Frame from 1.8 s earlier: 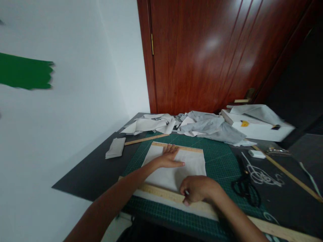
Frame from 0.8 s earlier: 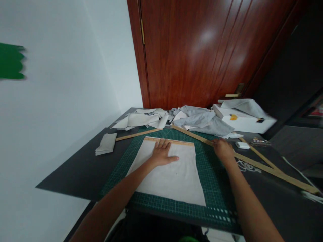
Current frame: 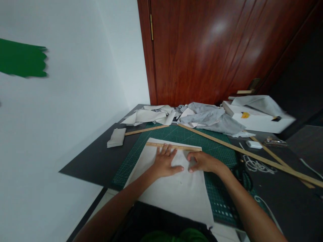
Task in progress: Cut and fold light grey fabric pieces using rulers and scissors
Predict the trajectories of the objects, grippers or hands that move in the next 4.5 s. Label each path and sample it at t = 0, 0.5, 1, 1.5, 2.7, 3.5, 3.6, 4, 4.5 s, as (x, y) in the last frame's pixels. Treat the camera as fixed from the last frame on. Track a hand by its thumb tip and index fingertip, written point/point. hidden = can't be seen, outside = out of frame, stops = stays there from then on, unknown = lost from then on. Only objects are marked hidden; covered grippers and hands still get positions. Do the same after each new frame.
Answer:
short wooden ruler: (174, 147) (172, 171) (174, 172) hidden (172, 169) (172, 174) stops
light grey fabric sheet: (173, 182) (173, 205) (173, 204) hidden (172, 198) (171, 202) (171, 202) stops
left hand: (184, 167)/(177, 148) (188, 216)/(176, 176) (190, 215)/(177, 173) unknown
right hand: (190, 172)/(189, 164) (193, 156)/(195, 160) (192, 169)/(194, 168) (189, 167)/(194, 168) (189, 171)/(191, 170) (190, 175)/(193, 173) (190, 174)/(193, 172) (206, 180)/(207, 172) (205, 176)/(207, 171)

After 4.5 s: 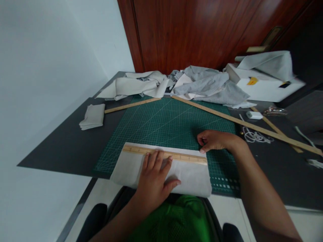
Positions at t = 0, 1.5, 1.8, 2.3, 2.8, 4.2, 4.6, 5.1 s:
short wooden ruler: (165, 155) (164, 156) (165, 154) (162, 153) (163, 153) (164, 120) (162, 123) (165, 124)
light grey fabric sheet: (164, 183) (159, 190) (159, 190) (159, 187) (160, 182) (162, 157) stops
left hand: (178, 180)/(172, 159) (130, 162)/(127, 161) (145, 168)/(148, 153) (148, 162)/(146, 153) (150, 164)/(155, 157) (162, 130)/(158, 123) (169, 129)/(165, 125) (172, 133)/(169, 124)
right hand: (201, 153)/(204, 147) (199, 178)/(195, 170) (199, 172)/(198, 172) (200, 169)/(207, 168) (200, 168)/(208, 167) (193, 123)/(198, 125) (184, 127)/(185, 126) (191, 126)/(188, 126)

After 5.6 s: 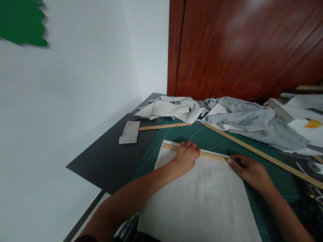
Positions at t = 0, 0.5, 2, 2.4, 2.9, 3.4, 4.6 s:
short wooden ruler: (195, 152) (192, 144) (192, 147) (190, 146) (196, 150) stops
left hand: (194, 154)/(195, 154) (189, 145)/(191, 147) (199, 151)/(201, 151) (197, 147)/(196, 148) (199, 149)/(203, 152) (201, 153)/(203, 154) (211, 167)/(212, 155)
right hand: (229, 159)/(230, 160) (257, 148)/(254, 146) (241, 150)/(236, 148) (233, 159)/(230, 151) (240, 151)/(236, 155) (229, 160)/(227, 155) (235, 162)/(234, 155)

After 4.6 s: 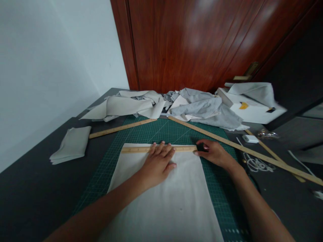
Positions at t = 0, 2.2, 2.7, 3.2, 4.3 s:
short wooden ruler: (159, 149) (168, 153) (160, 150) stops
left hand: (175, 164)/(175, 151) (181, 174)/(170, 155) (181, 169)/(172, 153) stops
right hand: (195, 152)/(195, 146) (196, 155)/(198, 154) (195, 152)/(196, 151) (195, 152)/(196, 150) (195, 149)/(196, 148)

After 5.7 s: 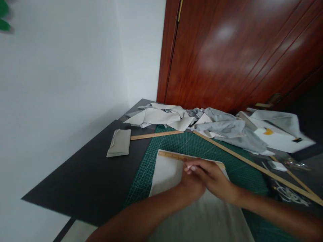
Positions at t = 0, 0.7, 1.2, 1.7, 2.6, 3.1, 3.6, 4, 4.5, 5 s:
pink tailor's chalk: (192, 168) (169, 148) (162, 150) (163, 151) (170, 151) (170, 152) (184, 154) (195, 156) (206, 158) (219, 159)
right hand: (191, 166)/(185, 167) (167, 148)/(167, 151) (163, 149)/(162, 152) (164, 151)/(164, 154) (170, 151)/(169, 154) (171, 152)/(172, 156) (184, 154)/(186, 158) (194, 156)/(194, 160) (210, 157)/(206, 162) (224, 160)/(217, 163)

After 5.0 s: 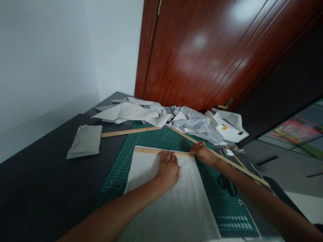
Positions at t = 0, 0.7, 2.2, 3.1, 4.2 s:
short wooden ruler: (165, 153) (165, 153) (166, 153) (167, 157) (149, 136)
pink tailor's chalk: (191, 153) (192, 148) (197, 149) stops
left hand: (180, 167)/(177, 158) (180, 167)/(176, 158) (181, 166)/(177, 162) (171, 158)/(169, 158) (165, 150)/(163, 147)
right hand: (194, 153)/(189, 156) (197, 149)/(191, 149) (200, 149)/(197, 149) (214, 153)/(218, 155) (218, 164)/(219, 163)

